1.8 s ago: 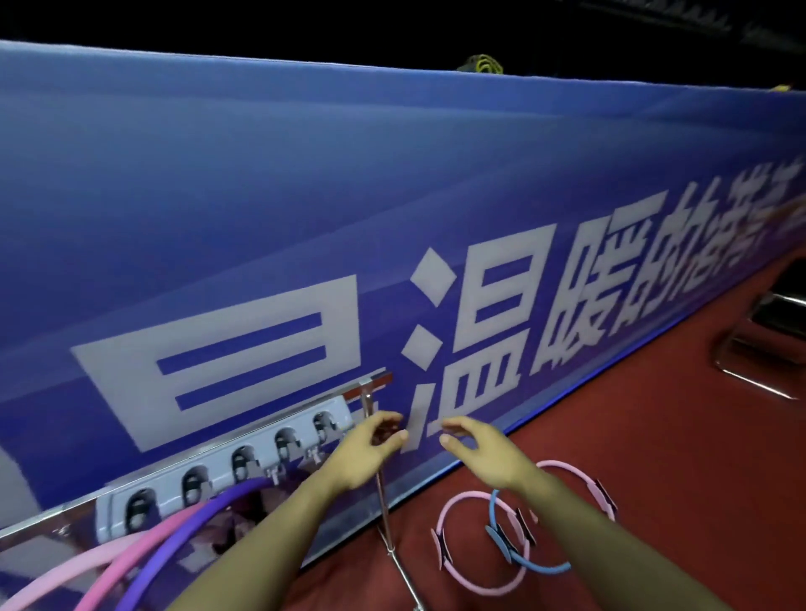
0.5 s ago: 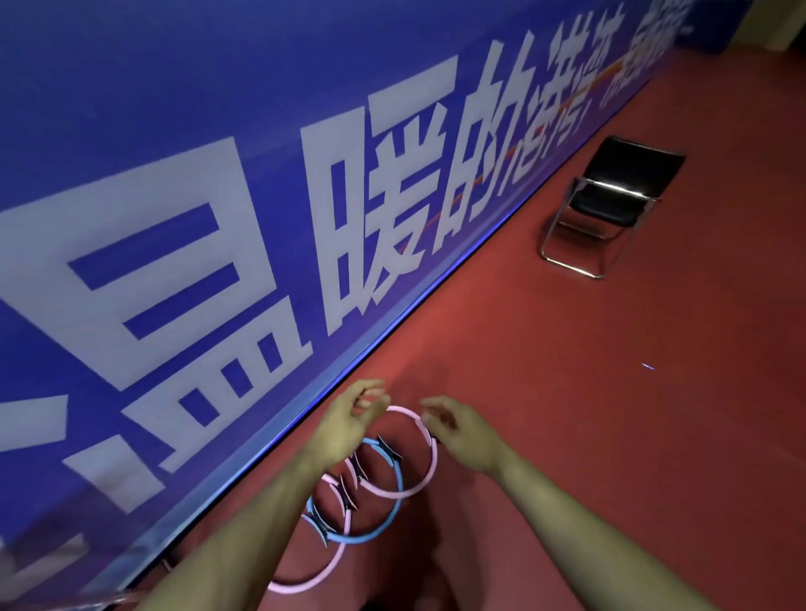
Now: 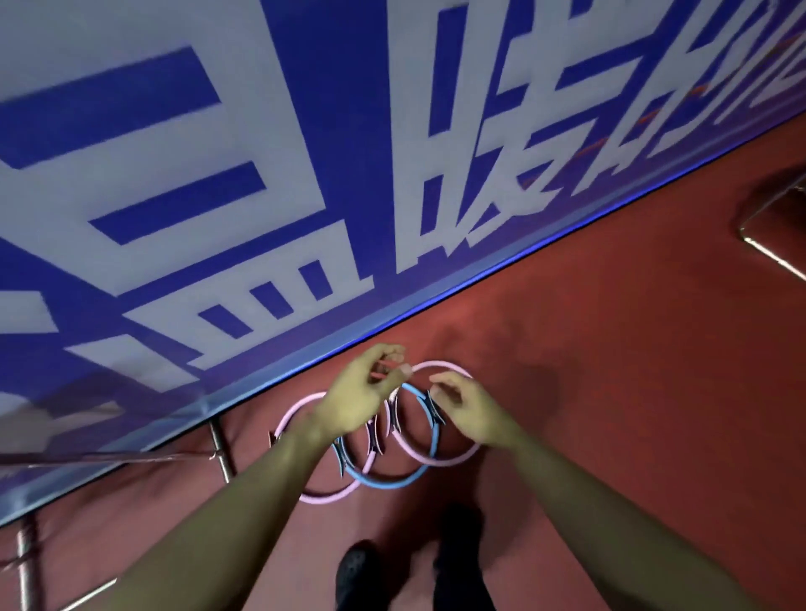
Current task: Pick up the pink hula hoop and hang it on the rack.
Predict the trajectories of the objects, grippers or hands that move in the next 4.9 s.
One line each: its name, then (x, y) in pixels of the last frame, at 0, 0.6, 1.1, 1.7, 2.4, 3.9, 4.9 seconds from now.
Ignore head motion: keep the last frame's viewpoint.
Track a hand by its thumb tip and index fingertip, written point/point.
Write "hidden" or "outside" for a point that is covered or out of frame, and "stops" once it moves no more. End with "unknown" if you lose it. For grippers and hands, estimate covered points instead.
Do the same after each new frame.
light pink ring hoop: (437, 413) (437, 413) (439, 414) (433, 396) (364, 355) hidden outside
left hand: (407, 371)/(406, 356) (405, 390)/(404, 381) (389, 412)/(389, 404) (420, 378)/(419, 365) (241, 298)/(235, 254) unknown
right hand: (436, 394)/(432, 386) (411, 415)/(416, 422) (402, 447)/(408, 446) (425, 386)/(432, 398) (297, 299)/(344, 306) unknown

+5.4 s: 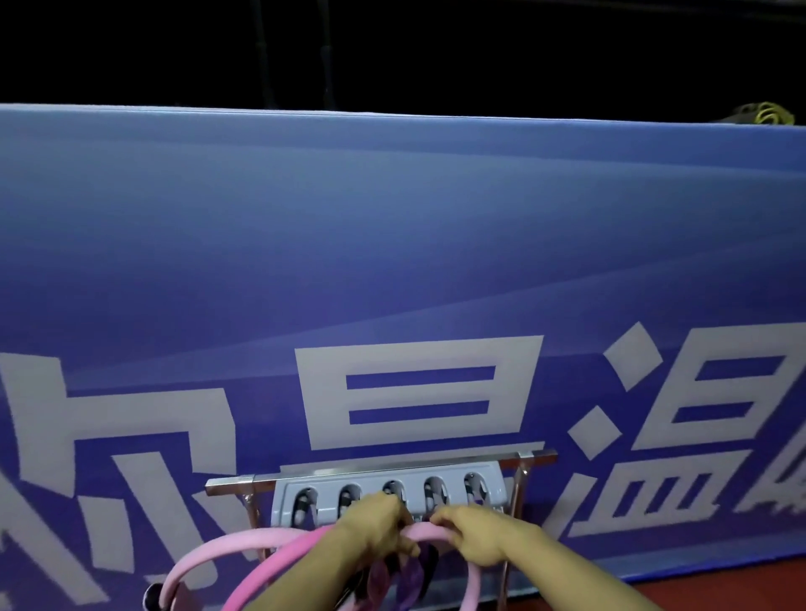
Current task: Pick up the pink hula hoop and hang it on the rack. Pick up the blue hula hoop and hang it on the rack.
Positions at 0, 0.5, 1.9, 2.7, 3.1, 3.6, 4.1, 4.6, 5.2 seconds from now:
light pink ring hoop: (419, 581) (408, 567) (410, 575) (418, 607) stops
left hand: (419, 553)/(400, 537) (414, 541)/(398, 527) (434, 496)/(442, 497) outside outside outside outside outside outside
right hand: (450, 537)/(431, 529) (450, 526)/(422, 517) (461, 506)/(458, 505) outside outside outside outside outside outside

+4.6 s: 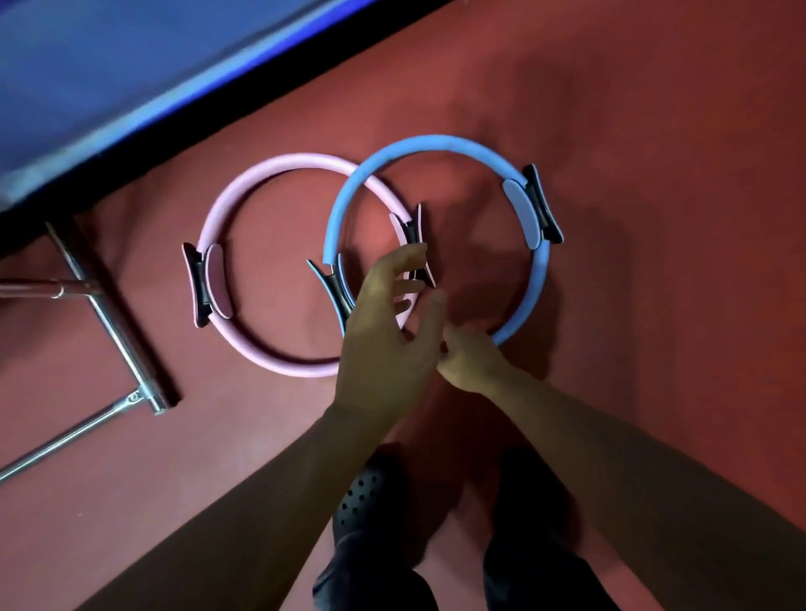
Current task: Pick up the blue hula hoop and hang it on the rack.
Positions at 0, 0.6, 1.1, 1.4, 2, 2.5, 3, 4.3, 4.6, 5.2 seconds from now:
blue ring hoop: (436, 247) (475, 199) hidden hidden hidden hidden hidden hidden hidden hidden
left hand: (432, 295)/(424, 254) (497, 159)/(475, 82) unknown
right hand: (426, 344)/(429, 337) (507, 217)/(519, 245) unknown

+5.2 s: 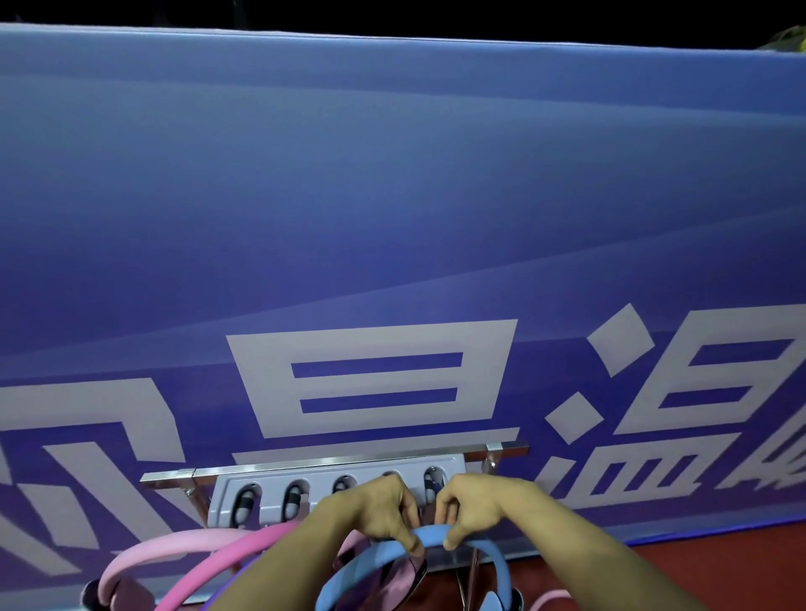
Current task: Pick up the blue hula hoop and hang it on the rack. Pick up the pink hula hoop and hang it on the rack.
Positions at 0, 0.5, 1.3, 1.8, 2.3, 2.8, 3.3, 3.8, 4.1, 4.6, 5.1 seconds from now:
left hand: (421, 555)/(418, 542) (410, 536)/(404, 524) (413, 536)/(400, 522) (418, 525)/(401, 523) (498, 493)/(493, 459) (796, 586)/(765, 527) outside outside outside/(783, 467) (742, 542)/(705, 523) outside/(596, 596)
right hand: (446, 551)/(441, 533) (436, 522)/(426, 509) (440, 515)/(438, 515) (437, 512)/(439, 517) (501, 504)/(499, 478) outside outside outside outside (743, 557)/(717, 541) outside

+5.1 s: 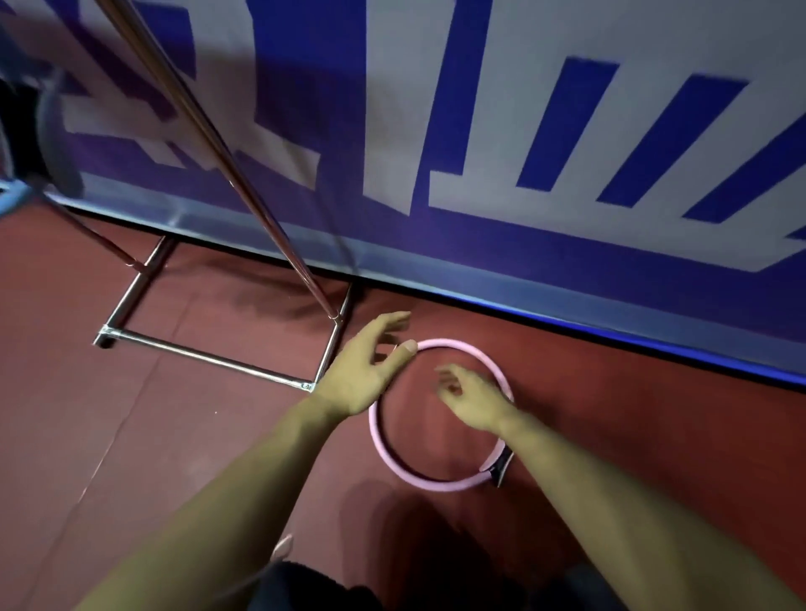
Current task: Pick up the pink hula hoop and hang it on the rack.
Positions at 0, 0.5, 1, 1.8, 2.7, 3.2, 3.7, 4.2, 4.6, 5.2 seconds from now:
light pink ring hoop: (442, 415) (446, 418) (450, 403) (428, 255) hidden hidden hidden outside outside outside
left hand: (415, 343)/(410, 315) (391, 360)/(389, 333) (398, 342)/(396, 312) unknown
right hand: (436, 392)/(435, 377) (373, 448)/(370, 439) (387, 426)/(401, 434) unknown

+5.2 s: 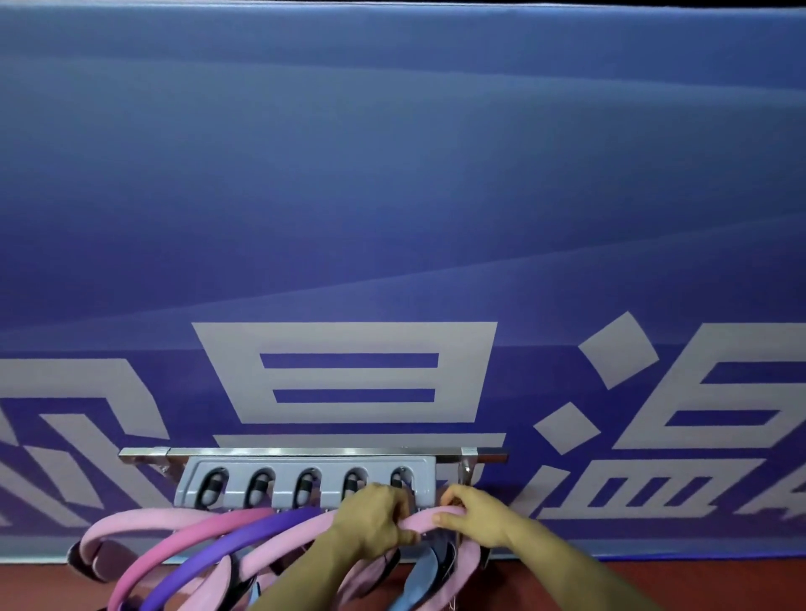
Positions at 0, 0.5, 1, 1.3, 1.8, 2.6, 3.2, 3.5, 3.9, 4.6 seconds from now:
light pink ring hoop: (405, 573) (404, 578) (405, 578) (410, 575) (411, 584) (416, 588) stops
left hand: (418, 537)/(400, 517) (422, 540)/(405, 517) (421, 540)/(407, 513) (409, 535)/(405, 517) (391, 565)/(393, 537) unknown
right hand: (431, 523)/(442, 512) (432, 524)/(440, 514) (433, 522)/(438, 507) (441, 532)/(447, 499) (434, 591)/(447, 541) outside unknown

